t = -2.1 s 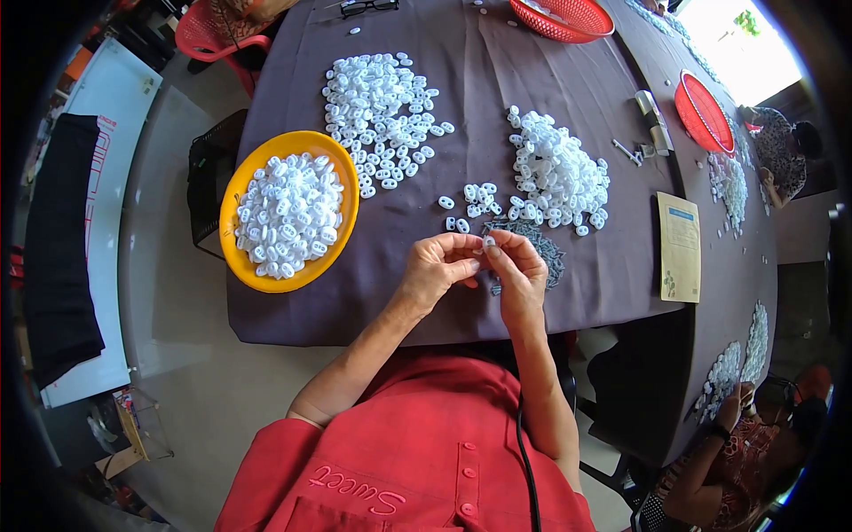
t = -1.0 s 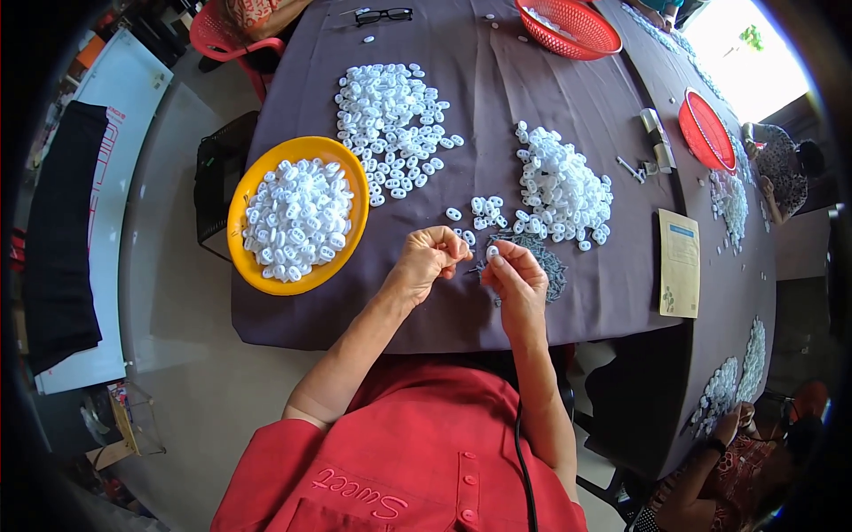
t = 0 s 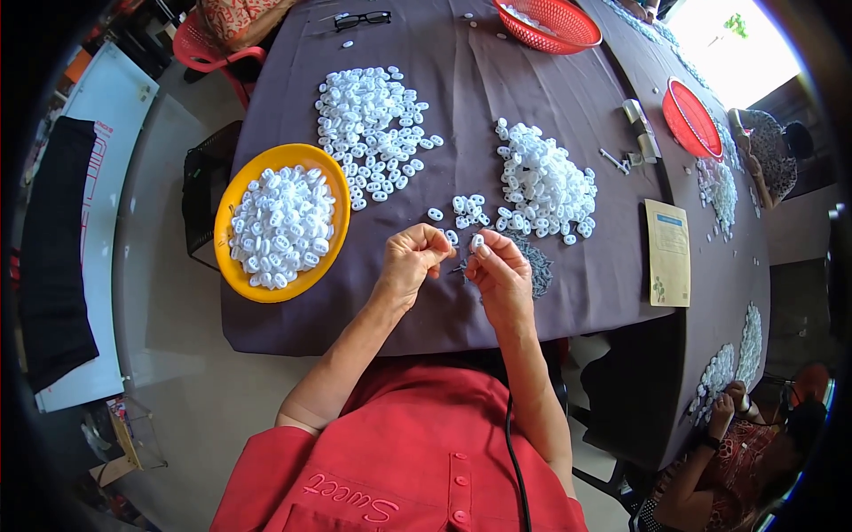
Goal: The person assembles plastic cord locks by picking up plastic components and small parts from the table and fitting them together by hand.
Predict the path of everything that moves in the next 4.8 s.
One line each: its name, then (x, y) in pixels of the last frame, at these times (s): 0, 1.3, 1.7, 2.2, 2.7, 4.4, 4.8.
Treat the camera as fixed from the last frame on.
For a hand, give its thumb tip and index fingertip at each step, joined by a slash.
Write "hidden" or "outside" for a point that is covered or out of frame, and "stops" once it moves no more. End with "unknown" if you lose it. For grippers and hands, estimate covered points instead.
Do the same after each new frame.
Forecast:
white oval cord lock piece: (477, 242) (484, 248) (474, 254) (463, 253) stops
left hand: (447, 246)/(443, 249) (460, 259)/(463, 249) (450, 252)/(452, 244) (448, 251)/(449, 243) (449, 250)/(450, 245) (461, 253)/(466, 249) (458, 253)/(464, 259)
right hand: (484, 245)/(483, 236) (492, 251)/(491, 238) (480, 260)/(478, 248) (469, 258)/(468, 247) (463, 261)/(464, 248) (460, 267)/(465, 243) (462, 269)/(465, 250)

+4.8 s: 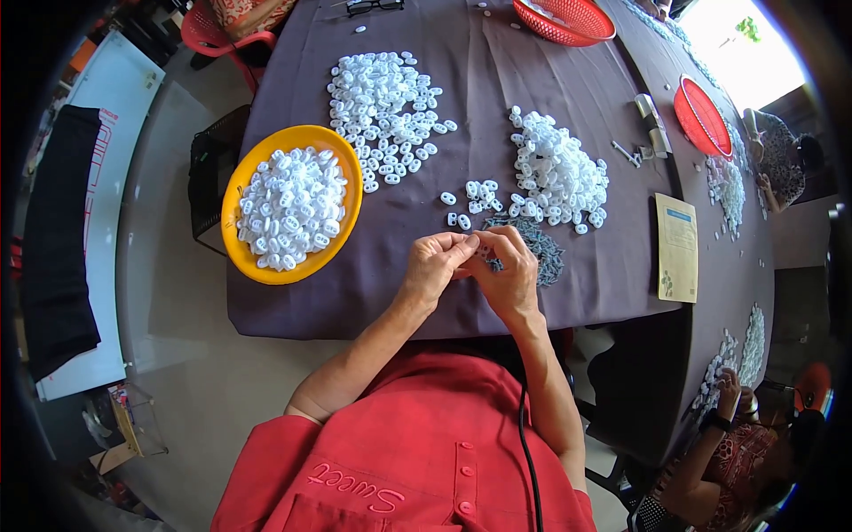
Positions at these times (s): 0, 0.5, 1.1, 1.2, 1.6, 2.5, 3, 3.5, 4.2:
white oval cord lock piece: (477, 242) (472, 249) (467, 257) (465, 257) (465, 258) (464, 259) (464, 260) (459, 250) hidden
left hand: (471, 237)/(477, 245) (470, 245)/(475, 253) (461, 250)/(467, 256) (460, 252)/(465, 256) (459, 256)/(463, 261) (456, 249)/(462, 256) (457, 252)/(463, 257) (449, 245)/(454, 248) (320, 201)/(319, 201)
right hand: (474, 254)/(478, 235) (470, 259)/(473, 241) (464, 265)/(467, 248) (463, 264)/(466, 249) (463, 266)/(466, 251) (463, 267)/(467, 248) (463, 266)/(466, 251) (465, 270)/(471, 246) (484, 260)/(482, 253)

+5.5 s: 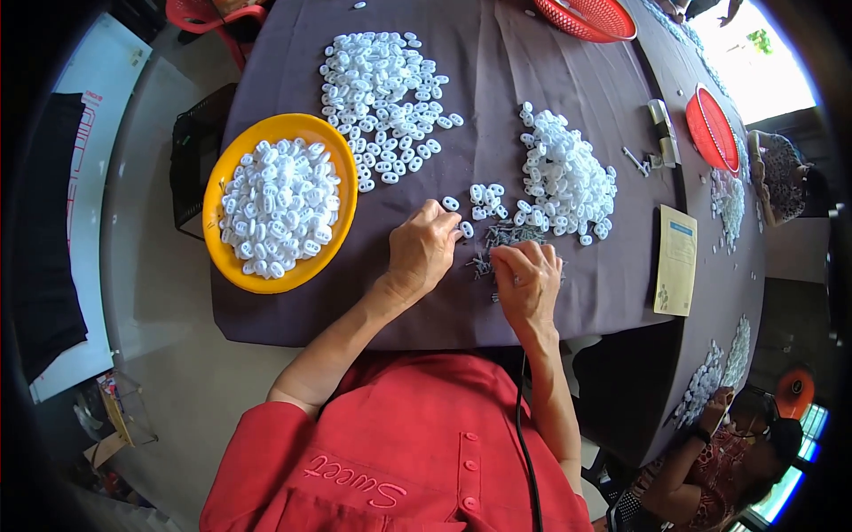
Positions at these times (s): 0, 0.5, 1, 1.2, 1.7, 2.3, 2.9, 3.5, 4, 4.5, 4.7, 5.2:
white oval cord lock piece: hidden hidden (480, 271) (483, 276) (480, 274) (461, 261) (445, 250) (453, 256) (461, 260) stops
white oval cord lock piece: (466, 229) (466, 229) (466, 229) (466, 229) (466, 229) (466, 229) (468, 228) (471, 243) (472, 249) stops
small grey metal pin: hidden hidden (488, 275) (488, 276) (484, 273) (466, 258) (450, 245) (458, 254) hidden hidden hidden hidden
left hand: (458, 229)/(457, 220) (451, 244)/(449, 239) (477, 269)/(479, 261) (480, 271)/(483, 265) (480, 270)/(482, 265) (462, 261)/(465, 258) (444, 246)/(445, 242) (451, 249)/(452, 246) (458, 253)/(459, 251) stops
right hand: (497, 258)/(499, 253) (488, 255)/(490, 252) (503, 270)/(501, 264) (499, 274)/(497, 268) (490, 272)/(488, 272) (473, 265)/(470, 263) (472, 231)/(478, 222) (477, 247)/(477, 236) (477, 252)/(477, 241) stops

